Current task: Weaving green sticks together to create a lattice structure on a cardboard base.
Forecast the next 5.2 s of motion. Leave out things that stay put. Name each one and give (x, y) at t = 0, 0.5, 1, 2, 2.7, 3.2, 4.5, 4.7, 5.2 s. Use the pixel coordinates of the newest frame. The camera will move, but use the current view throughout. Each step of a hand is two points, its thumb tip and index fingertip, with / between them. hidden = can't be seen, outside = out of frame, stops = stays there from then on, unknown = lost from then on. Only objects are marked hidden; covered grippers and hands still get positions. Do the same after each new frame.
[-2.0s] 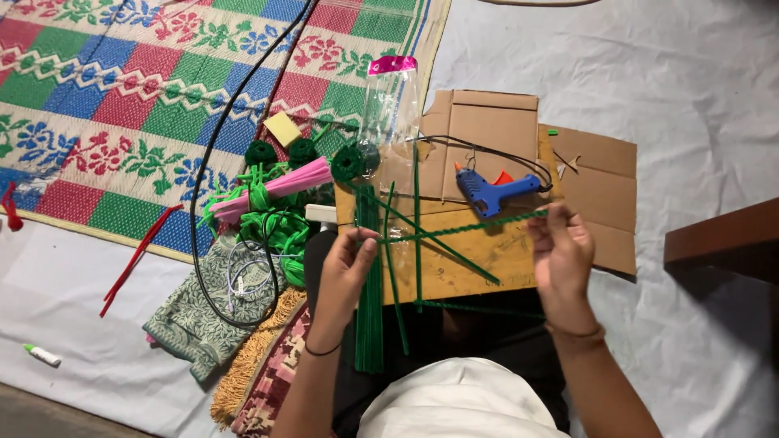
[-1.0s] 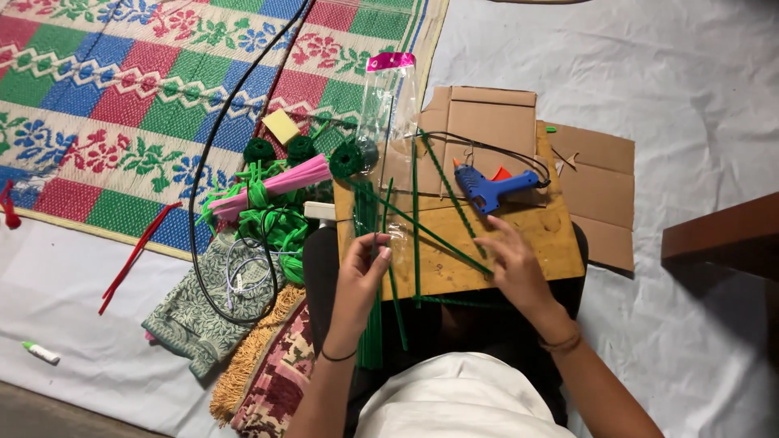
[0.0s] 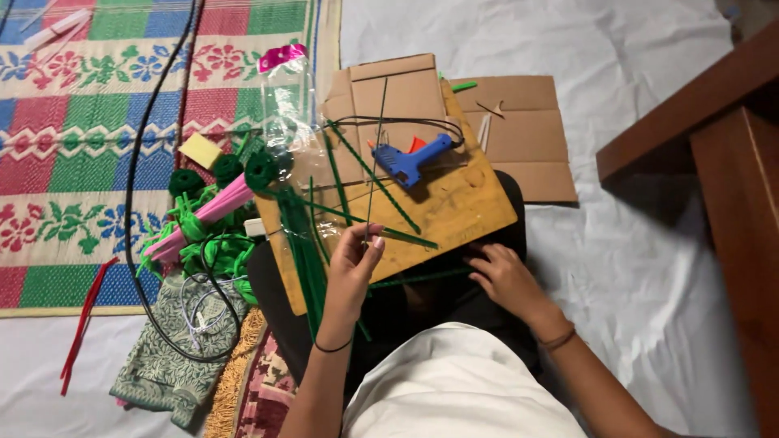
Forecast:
twisted green pipe cleaner: (421, 279) (427, 282) (481, 295) (345, 154) (332, 151) stops
thin green wire stick: (374, 170) (384, 172) (327, 171) (272, 224) (271, 234) (296, 221) (357, 201) (363, 206) (382, 208)
dark green pipe cleaner: (369, 224) (369, 224) (369, 224) (369, 224) (356, 216) (397, 198) (436, 211) (438, 219) (389, 223)
left hand: (383, 240)/(382, 226) (389, 242)/(389, 231) (343, 238)/(342, 224) (283, 261)/(293, 250) (264, 269)/(297, 261) (303, 250)/(298, 228) (340, 222)/(358, 231) (351, 225)/(366, 230) (376, 227)/(379, 234)
right hand: (472, 275)/(470, 264) (483, 276)/(474, 270) (537, 264)/(526, 255) (407, 201)/(406, 188) (370, 228)/(378, 205) (398, 202)/(400, 195) (454, 216)/(437, 205) (428, 229)/(411, 203) (383, 228)/(378, 220)

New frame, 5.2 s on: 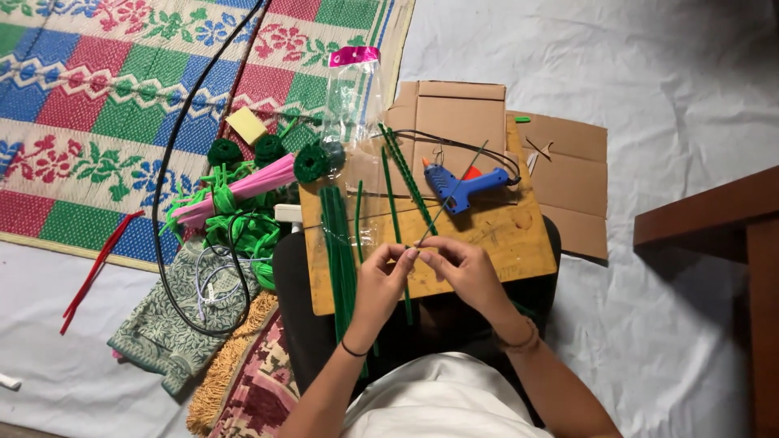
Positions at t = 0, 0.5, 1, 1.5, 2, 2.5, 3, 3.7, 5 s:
thin green wire stick: (425, 234) (417, 234) (404, 233) (399, 241) (400, 246) stops
dark green pipe cleaner: (428, 251) (426, 252) hidden hidden hidden hidden hidden (482, 284) (478, 287)
left hand: (414, 251)/(414, 257) (400, 250)/(405, 261) (387, 253)/(393, 266) (389, 258)/(394, 242) (388, 258)/(390, 265) (386, 255)/(387, 254) (383, 257)/(388, 263) (386, 258)/(381, 253) (386, 259)/(388, 260)
right hand: (423, 254)/(418, 245) (413, 256)/(410, 249) (399, 259)/(401, 256) (398, 252)/(402, 249) (394, 257)/(396, 249) stops

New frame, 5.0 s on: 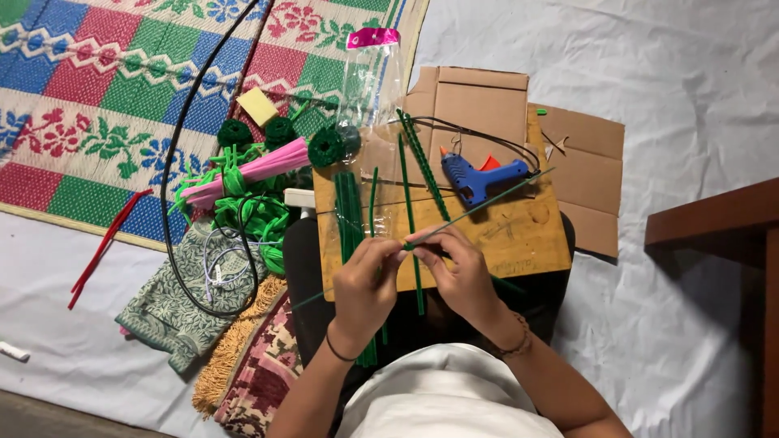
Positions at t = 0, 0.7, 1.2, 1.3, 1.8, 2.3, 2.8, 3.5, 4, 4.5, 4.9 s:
thin green wire stick: (421, 238) (416, 248) (419, 240) (420, 240) (418, 246) (426, 245) (425, 243) (417, 249) (419, 247) (426, 254) (425, 255)
dark green pipe cleaner: (497, 280) (487, 254) (488, 266) (489, 262) (481, 238) (454, 262) (505, 277) (482, 246) (485, 247) (495, 262) (483, 245)
left hand: (404, 248)/(406, 250) (400, 263)/(399, 277) (399, 248)/(400, 250) (402, 251)/(404, 254) (401, 260)/(407, 269) (401, 252)/(405, 255) (409, 257)/(405, 249) (395, 253)/(402, 274) (404, 266)/(406, 271) (403, 262)/(409, 268) (400, 261)/(402, 263)
right hand: (415, 246)/(411, 243) (410, 264)/(408, 258) (414, 248)/(409, 245) (417, 247)/(407, 245) (416, 255)/(412, 255) (417, 254)/(410, 246) (418, 253)/(416, 250) (417, 254)/(405, 249) (422, 254)/(417, 259) (423, 257)/(415, 257) (422, 262)/(418, 266)

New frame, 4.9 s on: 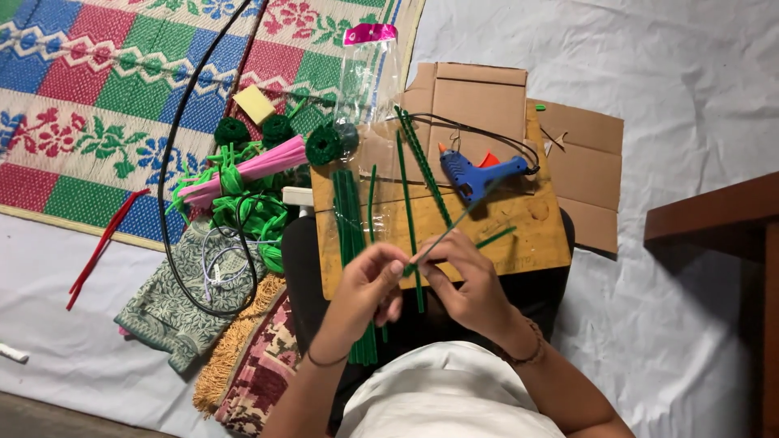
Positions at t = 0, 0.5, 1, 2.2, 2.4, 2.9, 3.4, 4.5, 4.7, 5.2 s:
thin green wire stick: (424, 255) (426, 244) (424, 255) (426, 267) (429, 262) (433, 263) (432, 266) (433, 263) (431, 262) (429, 283)
dark green pipe cleaner: (482, 245) (497, 261) (487, 246) (478, 239) (491, 232) (513, 255) (524, 236) (564, 255) (562, 250) (514, 243)
left hand: (399, 262)/(401, 263) (409, 253)/(409, 249) (401, 257)/(413, 271) (421, 280)/(408, 301) (416, 276)/(422, 277) (413, 272)/(415, 275) (429, 298)/(424, 274) (421, 270)/(420, 272) (421, 273)/(427, 276) (420, 297)/(422, 316)
right hand: (421, 262)/(417, 267) (423, 250)/(419, 248) (421, 260)/(416, 256) (422, 279)/(420, 274) (425, 271)/(428, 267) (422, 277)/(421, 270) (429, 283)/(435, 278) (423, 274)/(423, 266) (419, 279)/(422, 271) (418, 306)/(422, 297)

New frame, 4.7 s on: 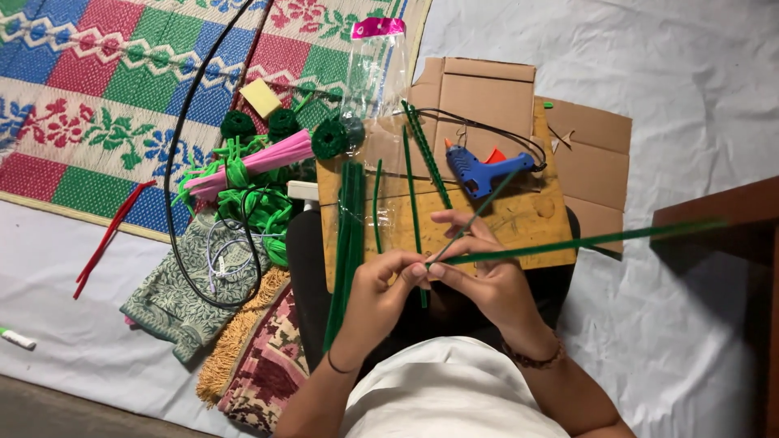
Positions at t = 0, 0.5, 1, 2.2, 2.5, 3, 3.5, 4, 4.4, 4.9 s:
thin green wire stick: (438, 255) (436, 276) (435, 257) (437, 255) (436, 254) (433, 251) (441, 258) (442, 269) (433, 269) (434, 270)
dark green pipe cleaner: (572, 245) (523, 237) (564, 265) (574, 297) (518, 329) (569, 326) (562, 256) (537, 231) (557, 286) (536, 256)
left hand: (428, 266)/(434, 269) (426, 290)/(428, 309) (424, 277)/(416, 267) (431, 287)/(420, 272) (422, 268)/(414, 263) (424, 266)/(417, 261) (422, 279)/(428, 263) (436, 301)/(434, 291) (428, 280)/(417, 273) (415, 284)/(420, 272)
right hand: (426, 272)/(429, 264) (425, 299)/(428, 290) (429, 275)/(436, 273) (431, 271)/(443, 271) (426, 270)/(434, 269) (424, 273)/(432, 266) (432, 276)/(436, 271) (434, 290)/(442, 284) (425, 284)/(430, 280) (428, 286)/(432, 280)

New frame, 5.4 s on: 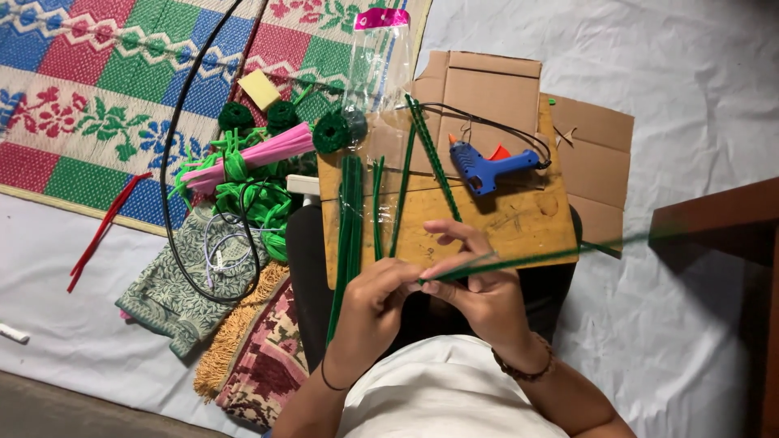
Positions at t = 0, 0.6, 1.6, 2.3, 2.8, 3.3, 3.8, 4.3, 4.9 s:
thin green wire stick: (432, 276) (431, 269) (435, 265) (439, 277) (442, 260) (441, 280) (438, 272) (434, 269) (443, 282)
dark green pipe cleaner: (542, 257) (552, 276) (556, 270) (526, 253) (556, 264) (537, 262) (521, 253) (551, 273) (506, 247)
left hand: (410, 291)/(425, 276) (419, 278)/(417, 268) (439, 301)/(432, 275) (420, 295)/(433, 282) (442, 300)/(435, 274) (423, 291)/(429, 282) (429, 295)/(433, 279) (430, 289)/(422, 281) (417, 289)/(426, 284)
right hand: (424, 291)/(425, 280) (425, 281)/(429, 269) (432, 286)/(439, 283) (434, 292)/(434, 282) (434, 281)/(443, 280) (431, 293)/(433, 285) (434, 289)/(440, 290) (430, 291)/(439, 293) (436, 291)/(436, 286)

